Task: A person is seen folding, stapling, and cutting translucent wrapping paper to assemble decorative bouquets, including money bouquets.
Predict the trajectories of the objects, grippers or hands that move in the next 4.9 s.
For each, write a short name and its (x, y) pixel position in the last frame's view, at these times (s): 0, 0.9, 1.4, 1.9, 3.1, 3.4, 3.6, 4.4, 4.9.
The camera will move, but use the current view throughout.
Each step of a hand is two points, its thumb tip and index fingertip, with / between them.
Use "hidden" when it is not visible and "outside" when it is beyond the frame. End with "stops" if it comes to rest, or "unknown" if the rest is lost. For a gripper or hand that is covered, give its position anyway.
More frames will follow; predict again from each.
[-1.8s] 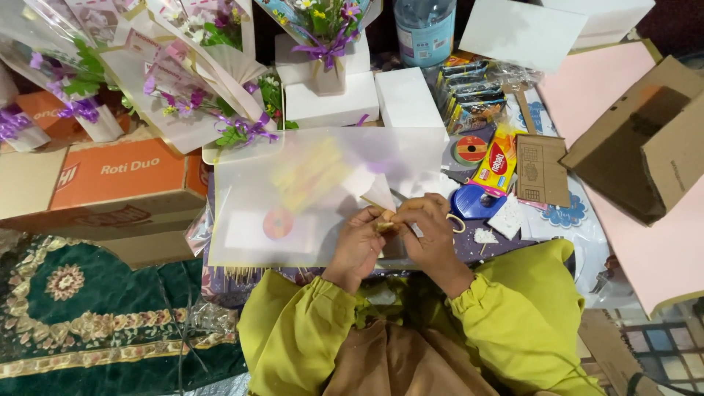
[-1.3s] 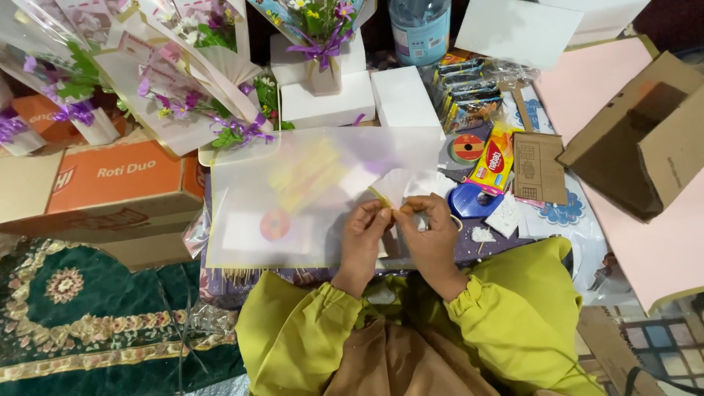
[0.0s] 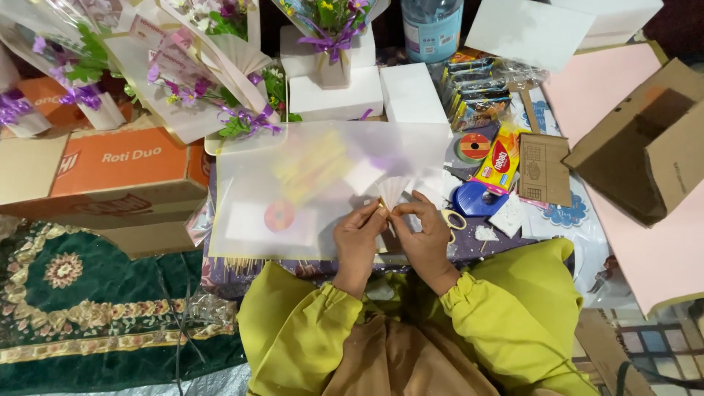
left hand: (384, 210)/(378, 201) (392, 212)/(389, 211) (384, 211)/(380, 210) (385, 211)/(381, 211) (384, 210)/(381, 211) (384, 209)/(377, 201) (385, 208)/(380, 200) (384, 213)/(375, 193) (385, 210)/(381, 212)
right hand: (391, 212)/(400, 211) (396, 213)/(411, 189) (394, 212)/(397, 201) (391, 217)/(397, 208) (398, 213)/(404, 196) (394, 215)/(400, 203) (397, 211)/(400, 202) (395, 216)/(418, 178) (397, 213)/(406, 202)

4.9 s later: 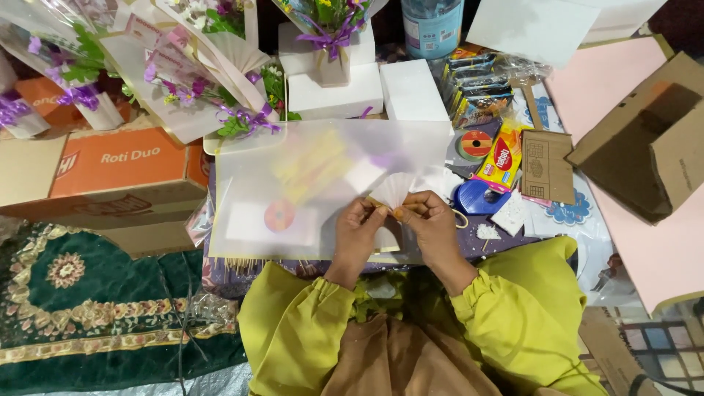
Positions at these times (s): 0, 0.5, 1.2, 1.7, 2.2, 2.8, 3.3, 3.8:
small gold-edged translucent paper piece: (392, 192) (389, 197) (410, 192) (403, 197) (386, 198) (392, 205) (388, 201) (403, 196)
left hand: (385, 207)/(382, 209) (382, 208)/(379, 210) (391, 214)/(388, 207) (377, 215)/(381, 214) (363, 209)/(367, 208) (368, 210)/(369, 207) (374, 216)/(372, 213) (385, 217)/(384, 213)
right hand: (397, 210)/(406, 200) (390, 219)/(397, 200) (397, 211)/(410, 195) (398, 211)/(408, 192) (396, 209)/(390, 190) (389, 212)/(408, 181) (377, 224)/(399, 187) (392, 213)/(399, 197)

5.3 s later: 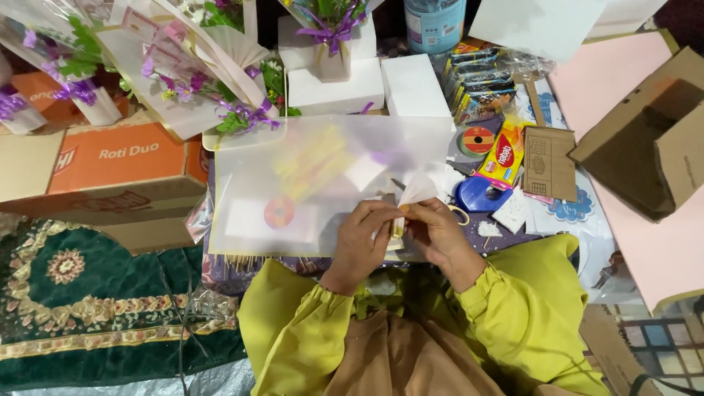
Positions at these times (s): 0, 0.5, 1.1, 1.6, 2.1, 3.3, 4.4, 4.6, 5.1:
small gold-edged translucent paper piece: (411, 198) (403, 199) (401, 203) (401, 205) (388, 201) (390, 204) (397, 203) (391, 201) (390, 200)
left hand: (386, 218)/(405, 210) (389, 217)/(391, 214) (381, 211)/(383, 210) (384, 209)/(383, 210) (392, 217)/(404, 224) (379, 204)/(370, 208) (379, 211)/(365, 210) (379, 211)/(357, 207) (373, 209)/(358, 205)
right hand: (407, 213)/(408, 199) (398, 214)/(401, 201) (393, 218)/(395, 207) (396, 215)/(398, 197) (404, 207)/(406, 183) (387, 222)/(415, 177) (401, 217)/(405, 206) (400, 213)/(407, 205) (395, 213)/(406, 186)

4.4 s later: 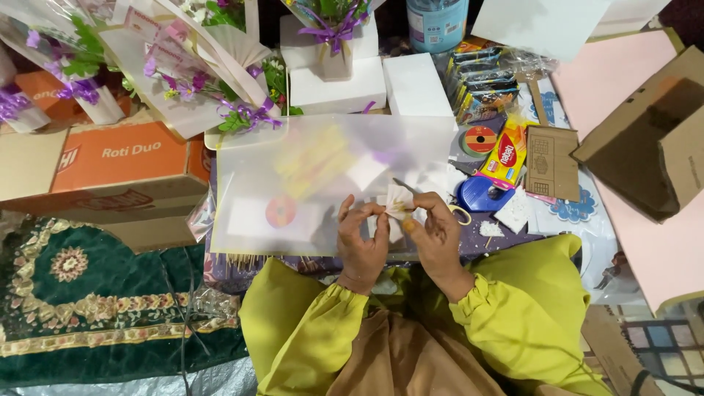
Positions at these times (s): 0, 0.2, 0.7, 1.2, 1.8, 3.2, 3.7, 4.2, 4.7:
small gold-edged translucent paper piece: (398, 202) (392, 200) (391, 200) (390, 198) (391, 199) (384, 197) (384, 199) (396, 190) (398, 192)
small paper-wrapped bouquet base block: (388, 231) (388, 231) (388, 231) (388, 231) (388, 231) (388, 231) (388, 231) (388, 231) (377, 213)
left hand: (380, 211)/(366, 210) (380, 211)/(358, 207) (374, 208)/(359, 205) (384, 213)/(354, 203) (388, 214)/(377, 214) (382, 208)/(354, 186) (385, 207)/(379, 199) (379, 211)/(359, 208) (394, 215)/(371, 204)
right hand: (402, 217)/(406, 206) (401, 213)/(408, 205) (396, 212)/(407, 185) (397, 211)/(398, 207) (392, 214)/(394, 212) (389, 214)/(392, 211) (391, 210)/(395, 219) (400, 207)/(406, 213) (399, 209)/(402, 213)

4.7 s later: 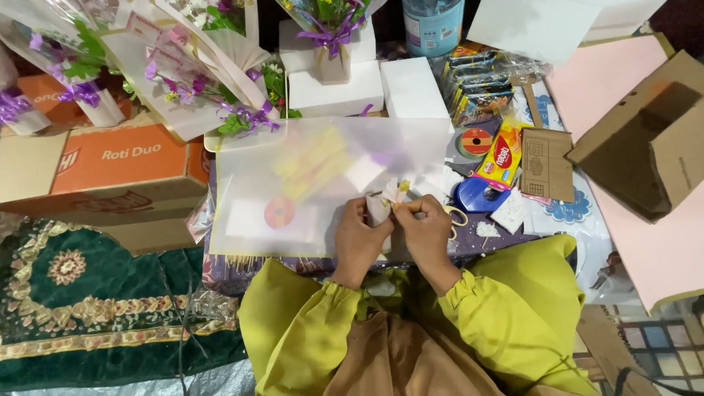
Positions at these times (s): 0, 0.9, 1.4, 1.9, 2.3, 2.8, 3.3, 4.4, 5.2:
small gold-edged translucent paper piece: (397, 192) (406, 200) (403, 196) (404, 198) (408, 197) (401, 202) (390, 212) (386, 206) (382, 211)
small paper-wrapped bouquet base block: (378, 210) (391, 204) (386, 203) (383, 203) (388, 201) (383, 200) (377, 199) (362, 192) (362, 192)
left hand: (393, 215)/(370, 205) (395, 222)/(379, 201) (393, 215)/(371, 185) (392, 216)/(368, 185) (387, 210)/(377, 194) (389, 212)/(390, 210) (375, 200)/(374, 209) (383, 207)/(380, 214) (364, 199)/(364, 199)
right hand: (398, 209)/(401, 214) (402, 214)/(410, 222) (399, 213)/(404, 214) (398, 213)/(403, 215) (406, 210)/(412, 216) (400, 210)/(406, 221) (383, 221)/(418, 186) (396, 214)/(398, 205) (404, 210)/(411, 187)

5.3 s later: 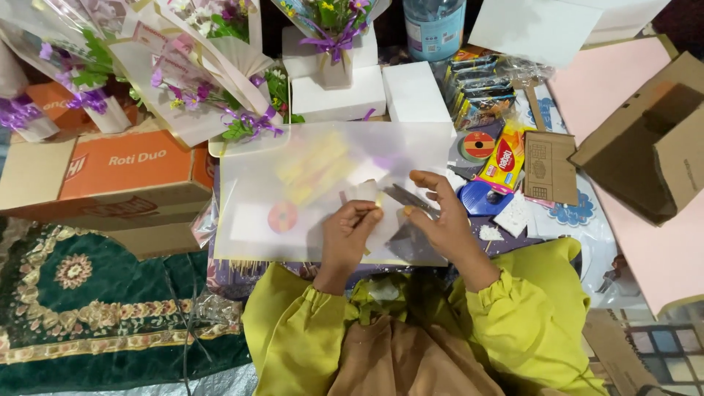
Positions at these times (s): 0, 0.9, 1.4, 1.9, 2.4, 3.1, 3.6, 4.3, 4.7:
small gold-edged translucent paper piece: (381, 220) (398, 214) (398, 215) (403, 236) (408, 273) (408, 268) (409, 264) (413, 278) (411, 267)
left hand: (382, 210)/(381, 206) (383, 213)/(381, 204) (384, 217)/(381, 214) (383, 233)/(388, 225) (374, 264)/(387, 259) (391, 261)/(392, 248) (391, 256)/(392, 259) (389, 266)/(399, 263) (399, 271)/(398, 253)
right hand: (403, 213)/(414, 174) (413, 212)/(413, 199) (412, 204)/(411, 206) (417, 221)/(415, 218) (427, 256)/(418, 253) (424, 258)/(419, 244) (423, 255)/(420, 253) (436, 265)/(432, 259) (429, 270)/(429, 254)

